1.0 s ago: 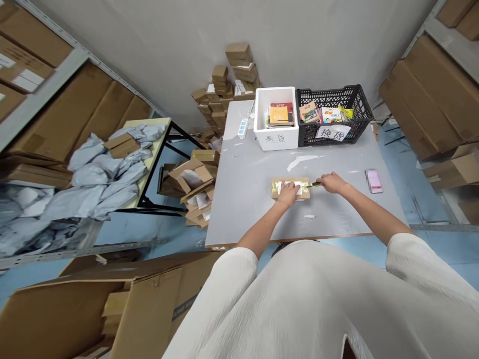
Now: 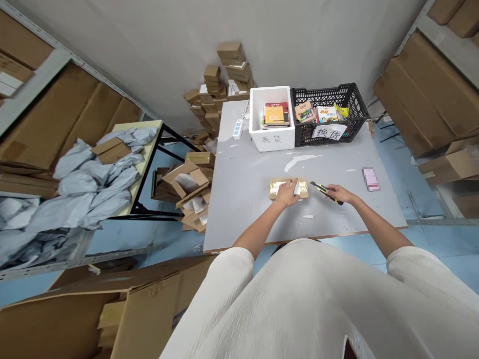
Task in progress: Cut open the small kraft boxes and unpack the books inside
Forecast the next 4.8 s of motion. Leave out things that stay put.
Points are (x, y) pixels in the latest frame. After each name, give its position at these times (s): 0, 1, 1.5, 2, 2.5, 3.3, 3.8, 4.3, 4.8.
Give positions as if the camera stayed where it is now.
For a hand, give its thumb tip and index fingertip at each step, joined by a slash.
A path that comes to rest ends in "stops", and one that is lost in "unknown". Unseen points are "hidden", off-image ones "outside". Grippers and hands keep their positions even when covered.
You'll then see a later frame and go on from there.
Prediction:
small taped kraft box: (289, 188) (289, 188) (289, 189) (289, 189) (289, 189) (289, 186) (283, 183) (278, 187) (278, 189)
black and yellow utility knife: (326, 193) (320, 191) (322, 188) (324, 180) (299, 179) (299, 184) (307, 182) (303, 193) (309, 185)
left hand: (297, 195)/(298, 181) (295, 189)/(300, 178) (295, 192)/(301, 178) (296, 190)/(300, 179) (292, 198)/(292, 187) (285, 189)/(283, 183) (286, 200)/(294, 180) (288, 195)/(291, 183) (289, 196)/(292, 189)
right hand: (324, 193)/(324, 194) (322, 194)/(316, 188) (324, 191)/(318, 185) (327, 185)/(323, 178) (302, 183)/(299, 179) (298, 189)/(300, 187) (303, 180)/(303, 179) (298, 188)/(301, 189) (311, 187)/(309, 187)

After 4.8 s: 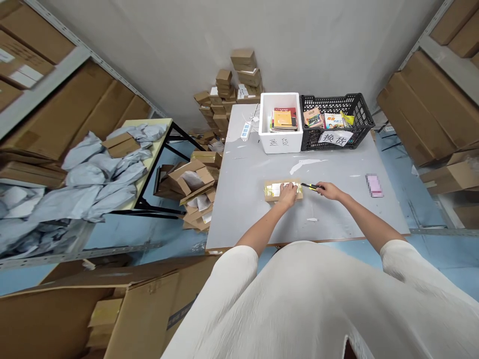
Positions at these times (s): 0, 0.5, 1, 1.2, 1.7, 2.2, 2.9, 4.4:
black and yellow utility knife: (314, 187) (311, 187) (311, 191) (312, 192) (316, 199) (314, 197) (316, 198) (312, 197)
right hand: (316, 190)/(314, 190) (311, 189)/(310, 189) (313, 192)/(311, 192) (313, 193)/(313, 196) (312, 199)/(315, 201) stops

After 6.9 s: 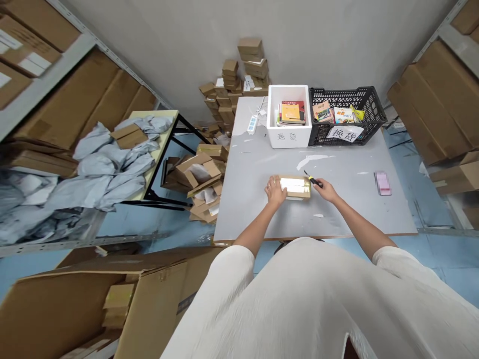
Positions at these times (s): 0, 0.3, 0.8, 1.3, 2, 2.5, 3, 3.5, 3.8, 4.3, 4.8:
small taped kraft box: (292, 186) (294, 188) (300, 188) (303, 192) (300, 180) (302, 190) (302, 184) (303, 184) (301, 179) stops
black and yellow utility knife: (315, 182) (314, 182) (322, 188) (327, 187) (322, 190) (326, 187) (323, 187) (324, 185) (322, 183) (306, 173) (297, 173)
left hand: (285, 188)/(278, 176) (284, 193)/(281, 177) (288, 198)/(286, 182) (291, 190)/(288, 184) (288, 194)/(284, 181) (288, 191)/(283, 185) (291, 188)/(285, 176) (290, 188)/(282, 176) (288, 182)/(284, 175) (288, 192)/(293, 178) (288, 192)/(293, 179)
right hand: (313, 185)/(313, 182) (311, 185)/(311, 183) (318, 187)/(321, 187) (322, 181)/(324, 182) (317, 185)/(320, 186) (322, 183)/(325, 184) (319, 179)/(322, 181) (319, 178)/(323, 180) (318, 177)/(320, 177) (309, 176)/(307, 174) (298, 174)/(298, 174)

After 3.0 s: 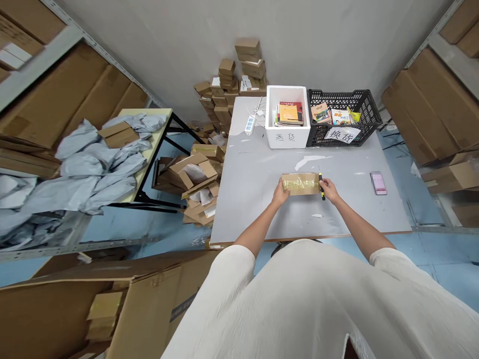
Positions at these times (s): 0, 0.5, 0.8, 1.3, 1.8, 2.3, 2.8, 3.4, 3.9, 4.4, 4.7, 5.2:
black and yellow utility knife: (322, 186) (323, 185) (321, 183) (305, 173) (296, 173) (296, 172) (297, 172) (305, 172) (315, 171) (333, 170) (336, 175) (327, 172)
left hand: (290, 188)/(284, 176) (289, 188)/(281, 176) (287, 183)/(283, 175) (287, 192)/(292, 178) (287, 193)/(292, 179) (286, 193)/(292, 179) (287, 194)/(292, 180) (286, 193)/(291, 180) (292, 189)/(291, 179) (294, 188)/(291, 179) (305, 184)/(301, 176) (301, 185)/(302, 176)
right hand: (318, 179)/(320, 182) (318, 178)/(321, 180) (317, 177)/(319, 177) (308, 176)/(306, 174) (298, 174)/(297, 174) (299, 175)/(297, 174) (299, 176)/(298, 175) (309, 174)/(306, 175) (318, 173)/(315, 173) (337, 172)/(334, 173) (340, 176)/(336, 176) (330, 174)/(326, 174)

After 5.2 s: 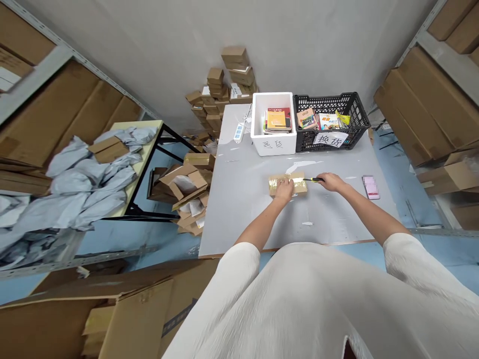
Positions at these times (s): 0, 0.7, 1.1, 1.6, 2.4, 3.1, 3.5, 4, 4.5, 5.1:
black and yellow utility knife: (316, 179) (314, 178) (317, 183) (316, 189) (318, 190) (323, 196) (322, 193) stops
left hand: (291, 194)/(292, 184) (291, 195)/(293, 186) (292, 197)/(294, 186) (290, 198)/(293, 188) (307, 199)/(304, 189) (306, 198)/(304, 190) (301, 187)/(304, 181) (302, 188)/(306, 182) (300, 190)/(306, 180) (298, 191)/(305, 181)
right hand: (319, 182)/(316, 181) (318, 179)/(315, 180) (320, 184)/(318, 186) (320, 192)/(318, 194) (323, 191)/(319, 191) (321, 197)/(324, 200) (323, 194)/(319, 194) (320, 199)/(317, 193) (318, 199)/(316, 192) (323, 198)/(319, 191)

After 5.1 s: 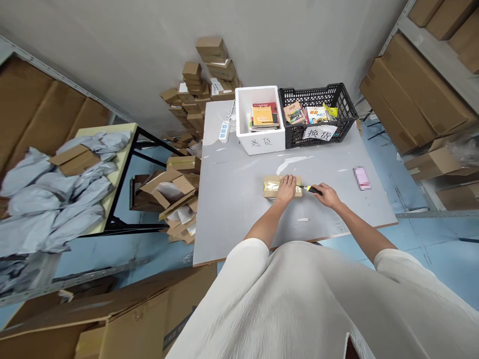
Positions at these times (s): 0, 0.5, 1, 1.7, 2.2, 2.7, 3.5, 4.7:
small taped kraft box: (283, 186) (283, 188) (282, 189) (281, 192) (277, 190) (274, 195) stops
black and yellow utility knife: (313, 189) (310, 180) (289, 181) (297, 185) (300, 186) (301, 189) (301, 189) (306, 196)
left hand: (291, 188)/(297, 177) (292, 189)/(293, 180) (277, 197)/(281, 191) (291, 199)/(281, 185) (280, 205)/(285, 190) (286, 206)/(284, 194) (284, 206)/(285, 194) (281, 193)/(283, 187)
right hand: (316, 193)/(313, 186) (310, 184)/(309, 179) (290, 185)/(288, 181) (294, 189)/(296, 187) (295, 185)/(297, 185) (300, 189)/(301, 193) (300, 192)/(301, 192) (307, 200)/(303, 194)

